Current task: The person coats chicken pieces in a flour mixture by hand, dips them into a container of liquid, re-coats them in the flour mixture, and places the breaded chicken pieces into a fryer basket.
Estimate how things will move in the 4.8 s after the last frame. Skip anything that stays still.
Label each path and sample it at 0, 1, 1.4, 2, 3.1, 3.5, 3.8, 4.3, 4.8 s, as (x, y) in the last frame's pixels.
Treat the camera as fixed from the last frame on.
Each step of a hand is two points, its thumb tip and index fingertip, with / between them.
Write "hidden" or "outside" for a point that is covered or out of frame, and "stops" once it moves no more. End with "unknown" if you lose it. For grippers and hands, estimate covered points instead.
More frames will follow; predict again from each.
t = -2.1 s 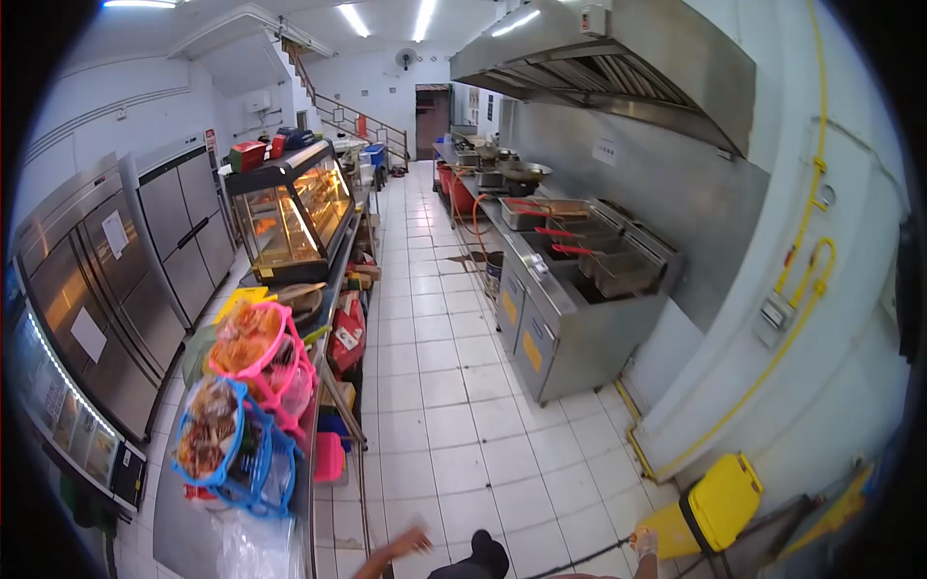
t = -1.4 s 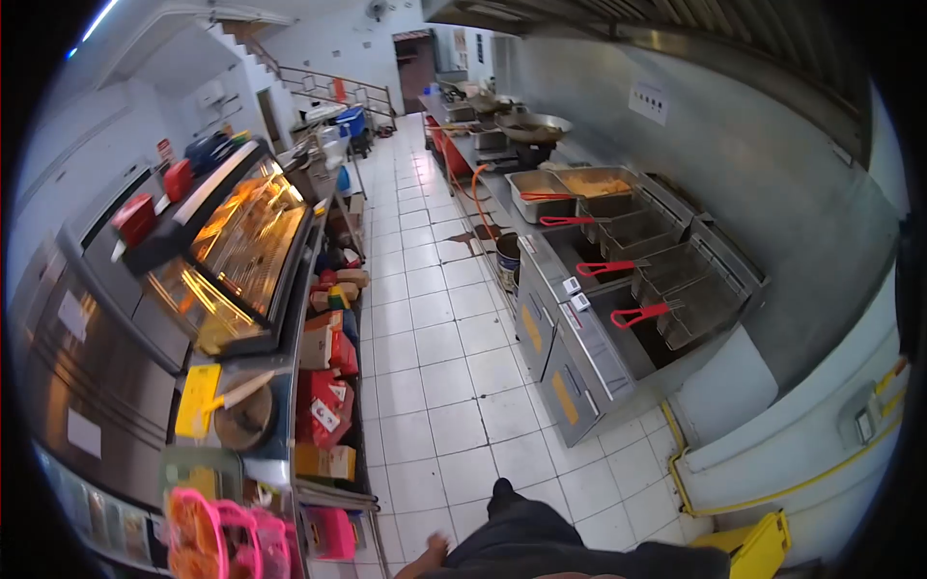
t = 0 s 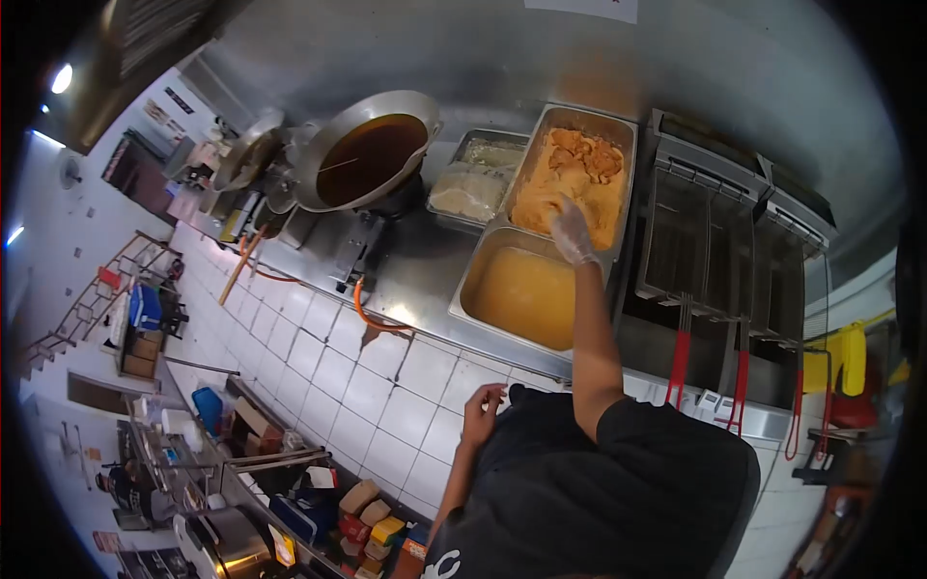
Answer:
breaded chicken piece: hidden hidden hidden hidden (584, 176) (584, 186) (537, 224) (521, 290) (540, 293)
left hand: (499, 392)/(504, 387) (494, 307)/(492, 303) (493, 298)/(493, 295) (492, 296)/(491, 296) (492, 300)/(492, 300) (492, 302)/(492, 300) (484, 300)/(487, 299) (470, 297)/(479, 294) (475, 299)/(482, 299)
right hand: (549, 207)/(545, 199) (591, 191)/(586, 177) (574, 176)/(569, 166) (557, 172)/(565, 174) (590, 177)/(589, 173) (593, 196)/(588, 190) (567, 240)/(553, 212) (535, 297)/(536, 287) (541, 300)/(547, 295)

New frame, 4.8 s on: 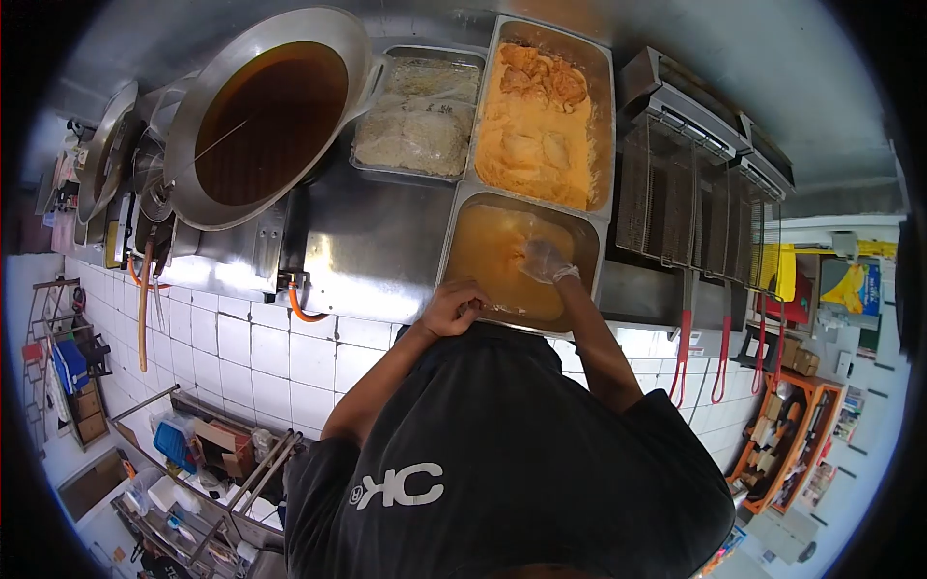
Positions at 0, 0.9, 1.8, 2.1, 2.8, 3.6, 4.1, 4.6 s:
breaded chicken piece: (519, 256) (536, 256) (525, 264) (523, 263) (512, 88) stops
right hand: (518, 262)/(520, 252) (543, 270)/(545, 242) (534, 281)/(530, 255) (529, 280)/(523, 252) (563, 107)/(547, 86) (563, 148)/(563, 143) (548, 143)/(538, 129) (559, 130)/(558, 124)

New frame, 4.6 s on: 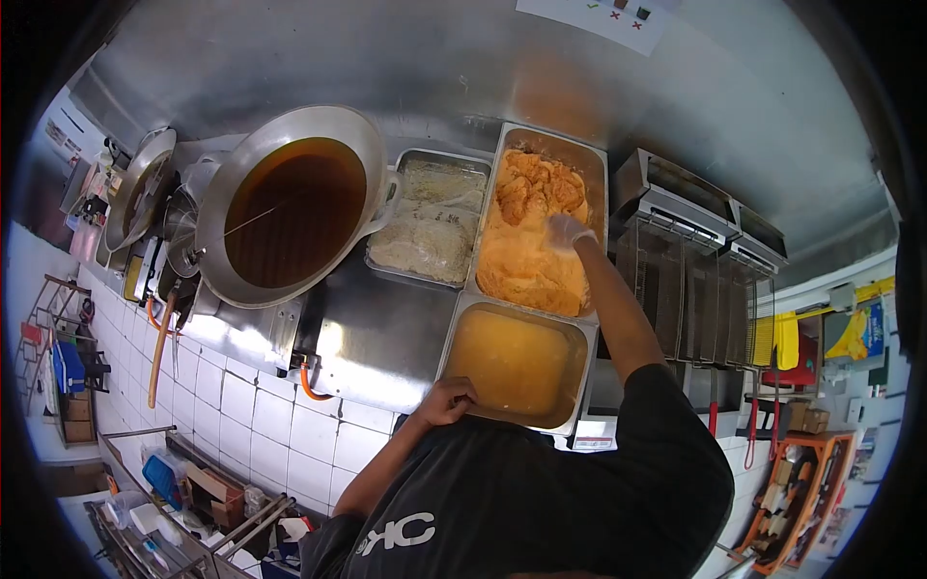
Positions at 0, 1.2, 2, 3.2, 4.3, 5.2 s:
breaded chicken piece: hidden (544, 242) (493, 364) (495, 355) (503, 349) (544, 207)
left hand: (463, 402)/(472, 400) (462, 403)/(471, 401) (463, 405)/(471, 404) (463, 404)/(472, 402) (471, 393)/(474, 391) (492, 419)/(482, 412)
right hand: (554, 239)/(554, 233) (542, 246)/(542, 237) (509, 365)/(500, 346) (509, 361)/(507, 353) (517, 355)/(513, 344) (558, 206)/(551, 203)

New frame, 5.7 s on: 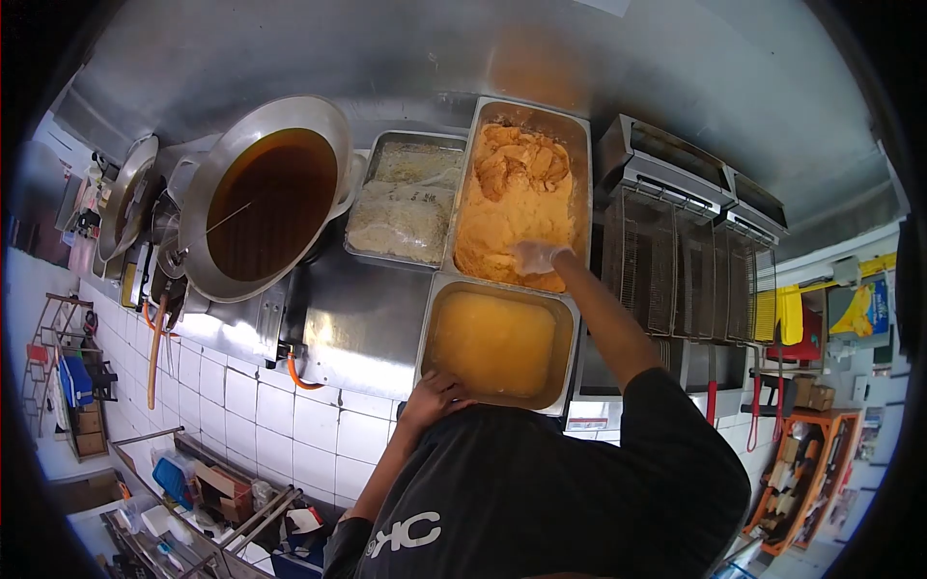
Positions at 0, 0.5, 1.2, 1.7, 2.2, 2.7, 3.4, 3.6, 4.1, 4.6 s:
left hand: (471, 400)/(461, 394) (466, 401)/(460, 392) (458, 387)/(452, 386) stops
right hand: (521, 262)/(509, 248) (539, 273)/(530, 257) (544, 216)/(544, 201) (532, 241)/(539, 246) (539, 230)/(519, 217) (527, 240)/(521, 232) (545, 242)/(547, 243) (542, 242)/(540, 235) (528, 240)/(524, 223) (536, 235)/(533, 221)

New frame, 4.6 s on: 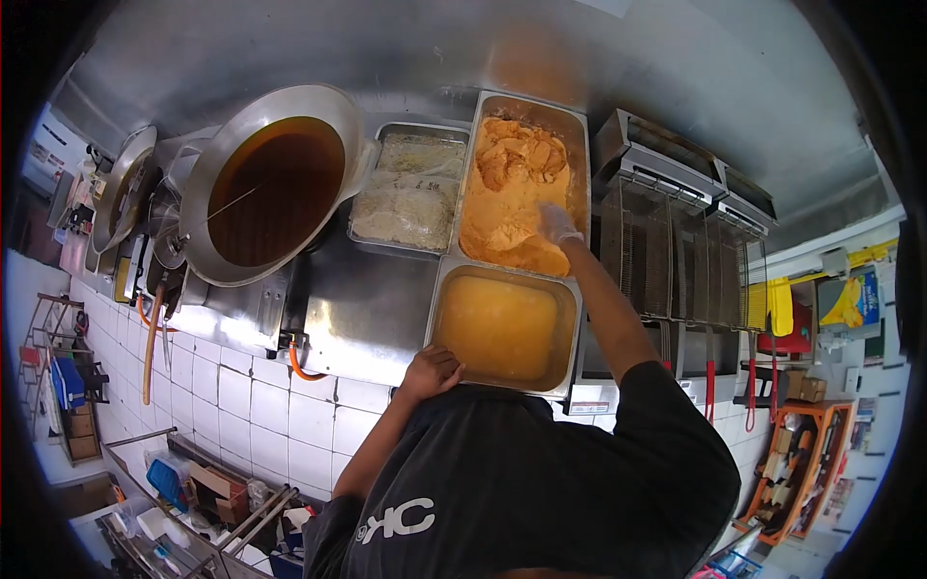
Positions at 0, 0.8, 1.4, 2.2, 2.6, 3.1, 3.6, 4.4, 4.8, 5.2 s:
breaded chicken piece: hidden hidden (506, 242) (501, 211) stops
right hand: (537, 223)/(534, 209) (520, 231)/(523, 219) (522, 226)/(518, 218) (516, 211)/(512, 195) (530, 264)/(526, 248) (524, 248)/(518, 226) (531, 195)/(535, 185) (537, 195)/(539, 195) (537, 217)/(535, 202) (531, 195)/(530, 181)

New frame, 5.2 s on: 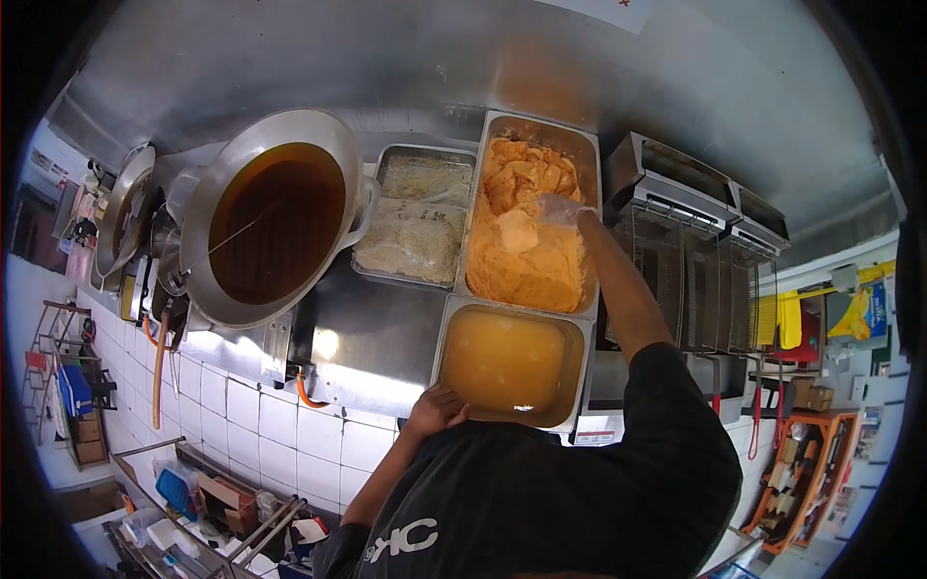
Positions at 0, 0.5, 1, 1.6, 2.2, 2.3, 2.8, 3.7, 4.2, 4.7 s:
breaded chicken piece: (517, 232) (507, 234) (501, 244) (514, 238) (517, 238) (518, 237) (524, 233) (537, 225) (503, 348) (491, 355)
breaded chicken piece: (539, 250) (533, 244) (520, 265) (522, 262) (515, 263) (516, 264) hidden hidden (540, 258) (540, 258)
right hand: (540, 226)/(539, 210) (519, 243)/(515, 222) (513, 257)/(504, 237) (530, 242)/(524, 228) (522, 260)/(528, 256) (524, 260)/(529, 255) (535, 220)/(538, 209) (547, 234)/(546, 221) (519, 351)/(508, 329) (506, 375)/(499, 368)

